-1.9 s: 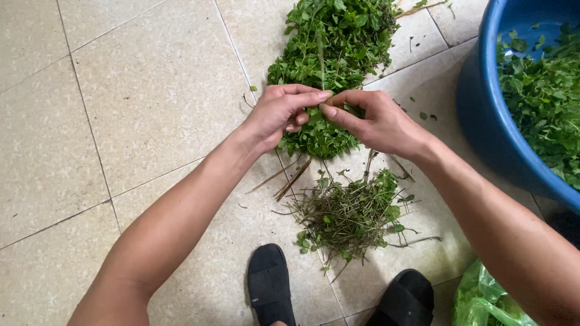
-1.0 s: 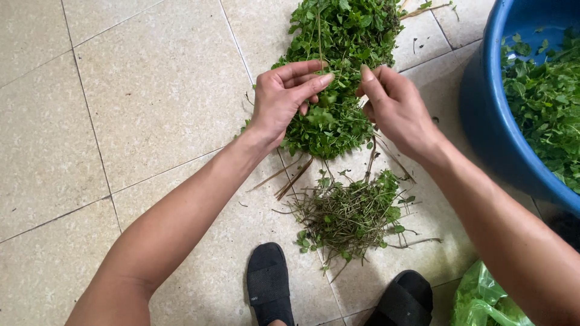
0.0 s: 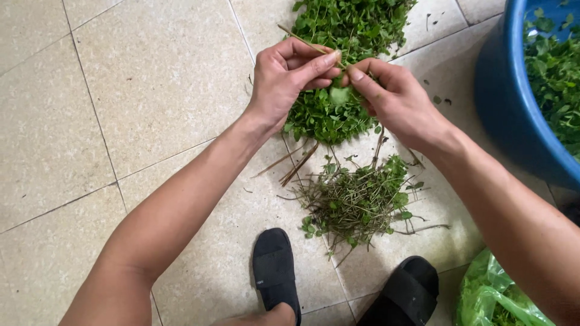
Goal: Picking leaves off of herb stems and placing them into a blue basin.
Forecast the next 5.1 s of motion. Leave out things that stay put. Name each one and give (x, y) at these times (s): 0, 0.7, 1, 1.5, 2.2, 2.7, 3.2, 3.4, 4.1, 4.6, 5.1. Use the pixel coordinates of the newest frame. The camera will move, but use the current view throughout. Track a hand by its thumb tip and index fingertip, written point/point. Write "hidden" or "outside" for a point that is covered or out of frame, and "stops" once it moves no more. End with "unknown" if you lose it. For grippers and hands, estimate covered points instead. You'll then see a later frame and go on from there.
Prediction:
leafy herb sprig: hidden (246, 111) (265, 96) (331, 86) (345, 93) (341, 94) (334, 104) (334, 90) (347, 72) (344, 184) hidden
handful of herb leaves: hidden (382, 107) (371, 112) (375, 102) (381, 88) (377, 89) (409, 87) (385, 105) (365, 106) (389, 105) (384, 114)
left hand: (329, 57)/(328, 52) (241, 122)/(239, 116) (260, 107)/(262, 100) (332, 96)/(322, 80) (345, 102)/(346, 96) (341, 102)/(341, 96) (331, 101)/(332, 98) (330, 87)/(335, 84) (334, 76)/(341, 70) (345, 179)/(343, 180) (302, 91)/(302, 102)
right hand: (351, 73)/(341, 85) (375, 84)/(369, 99) (371, 88)/(362, 99) (363, 79)/(348, 89) (355, 82)/(347, 80) (349, 89)/(344, 89) (386, 66)/(384, 89) (373, 83)/(358, 91) (352, 80)/(343, 90) (385, 72)/(378, 90) (372, 94)/(363, 102)

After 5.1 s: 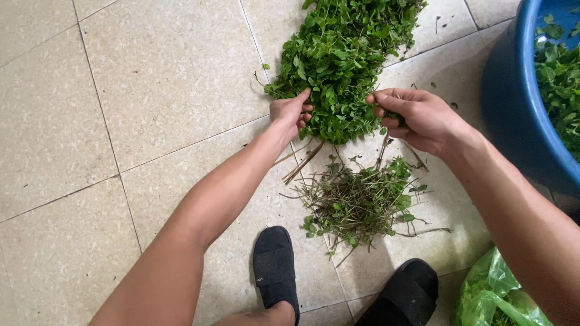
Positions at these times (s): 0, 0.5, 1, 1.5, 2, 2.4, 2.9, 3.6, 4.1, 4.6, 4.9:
leafy herb sprig: (310, 96) (339, 75) (367, 92) (370, 108) (338, 79) (340, 70) (342, 68) (351, 73) (350, 68) (343, 71) (348, 68)
handful of herb leaves: (391, 115) (389, 111) (395, 89) (415, 103) (417, 87) hidden hidden (387, 94) (392, 86) (375, 96) (385, 104)
left hand: (308, 91)/(308, 102) (335, 88)/(335, 83) (360, 104)/(363, 100) (357, 114)/(355, 113) (336, 78)/(336, 83) (339, 71)/(336, 80) (345, 70)/(346, 71) (349, 75)/(352, 77) (344, 71)/(342, 68) (344, 72)/(340, 65) (348, 76)/(345, 60)
right hand: (380, 94)/(370, 103) (372, 92)/(356, 97) (370, 80)/(356, 81) (387, 115)/(385, 123) (390, 91)/(374, 88) (354, 94)/(349, 90) (371, 84)/(362, 97) (360, 93)/(358, 105) (371, 80)/(369, 92) (348, 101)/(349, 102) (362, 95)/(360, 100)

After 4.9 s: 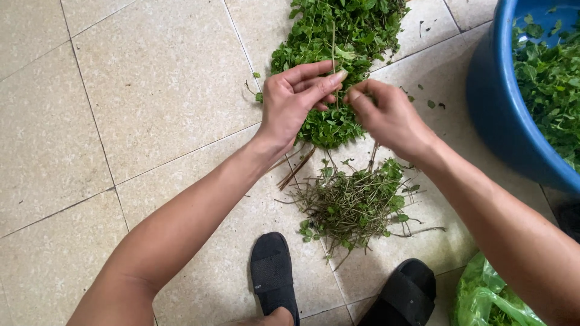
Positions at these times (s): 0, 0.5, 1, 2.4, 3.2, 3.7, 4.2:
leafy herb sprig: hidden (261, 96) (265, 79) (346, 96) (314, 119) (332, 84) (335, 86)
handful of herb leaves: (372, 107) (386, 118) (383, 125) (391, 79) (416, 80) (362, 98) hidden
left hand: (334, 80)/(331, 65) (265, 102)/(267, 106) (258, 69)/(257, 73) (347, 94)/(341, 89) (325, 97)/(324, 97) (329, 77)/(329, 75) (332, 73)/(330, 66)
right hand: (349, 98)/(348, 104) (379, 107)/(362, 104) (368, 117)/(353, 115) (355, 71)/(354, 70) (385, 91)/(385, 102) (335, 97)/(329, 100) (354, 87)/(349, 102)

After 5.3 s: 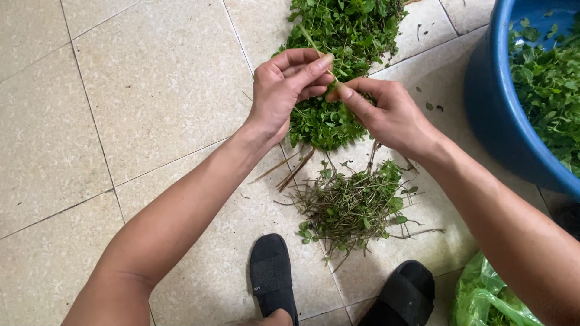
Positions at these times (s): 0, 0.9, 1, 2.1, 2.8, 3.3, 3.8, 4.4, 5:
leafy herb sprig: hidden hidden (302, 113) (338, 100) (342, 110) (324, 129) (337, 92) (349, 174) hidden
handful of herb leaves: (365, 98) (401, 114) (398, 118) (384, 90) (372, 97) (388, 97) (362, 115) (373, 117) (364, 120)
left hand: (323, 61)/(321, 57) (297, 106)/(295, 111) (301, 106)/(298, 114) (333, 104)/(331, 100) (343, 113)/(346, 110) (330, 112)/(334, 114) (335, 86)/(338, 84) (348, 172)/(343, 173) (340, 113)/(338, 114)
right hand: (341, 95)/(334, 97) (391, 85)/(382, 94) (386, 87)/(379, 97) (354, 90)/(353, 95) (345, 92)/(333, 85) (362, 107)/(364, 118) (346, 91)/(337, 108) (366, 92)/(363, 114) (343, 121)/(343, 123)

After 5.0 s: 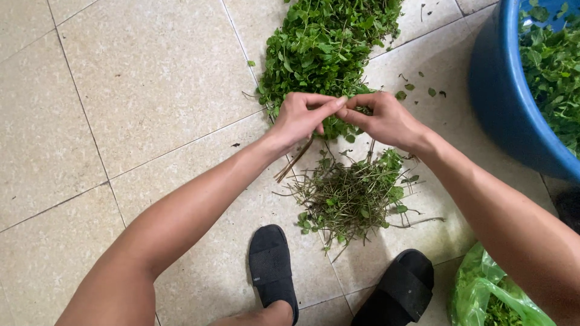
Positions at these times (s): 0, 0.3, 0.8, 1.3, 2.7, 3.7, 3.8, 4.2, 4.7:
short herb sprig: (344, 110) (341, 89) hidden hidden hidden hidden hidden hidden hidden
leafy herb sprig: hidden hidden hidden hidden (287, 3) (344, 84) (349, 90) (333, 83) (343, 84)
handful of herb leaves: (363, 110) (366, 100) (390, 107) (382, 118) (378, 126) (383, 77) (386, 79) (392, 99) (373, 88)
left hand: (338, 104)/(336, 104) (334, 77)/(335, 83) (344, 145)/(342, 149) (324, 115)/(329, 118) (273, 16)/(272, 8) (346, 85)/(350, 83) (347, 88)/(352, 83) (330, 77)/(328, 78) (337, 70)/(340, 68)
right hand: (342, 112)/(342, 113) (345, 95)/(341, 106) (380, 76)/(377, 96) (369, 97)/(375, 116) (366, 103)/(367, 119) (350, 74)/(346, 68) (357, 79)/(360, 82) (375, 81)/(380, 106) (347, 85)/(341, 90)

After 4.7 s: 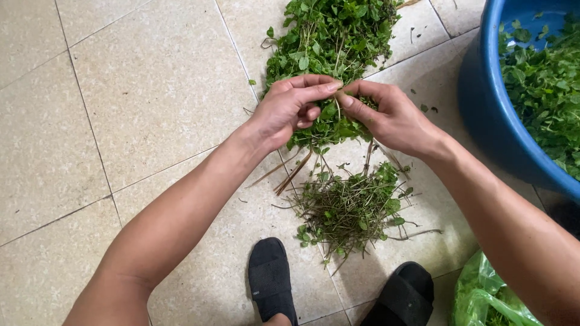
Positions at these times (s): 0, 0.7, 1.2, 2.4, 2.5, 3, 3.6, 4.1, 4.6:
leafy herb sprig: (337, 100) (329, 89) (338, 79) hidden hidden hidden hidden hidden hidden
leafy herb sprig: hidden hidden hidden hidden hidden (313, 38) (315, 70) (321, 81) (343, 81)
handful of herb leaves: (365, 103) (361, 103) (368, 100) (392, 125) (395, 125) (385, 121) (374, 88) (363, 117) (373, 97)
left hand: (331, 87)/(334, 85) (329, 78)/(325, 74) (328, 77)/(327, 71) (348, 159)/(342, 163) (315, 79)/(316, 90) (316, 2)/(314, 1) (314, 17)/(322, 20) (305, 19)/(314, 18) (303, 31)/(312, 29)
right hand: (340, 101)/(335, 106) (336, 102)/(328, 96) (345, 89)/(342, 107) (381, 99)/(372, 111) (385, 99)/(375, 110) (378, 98)/(368, 105) (362, 56)/(344, 54) (346, 83)/(336, 99) (364, 63)/(351, 72)

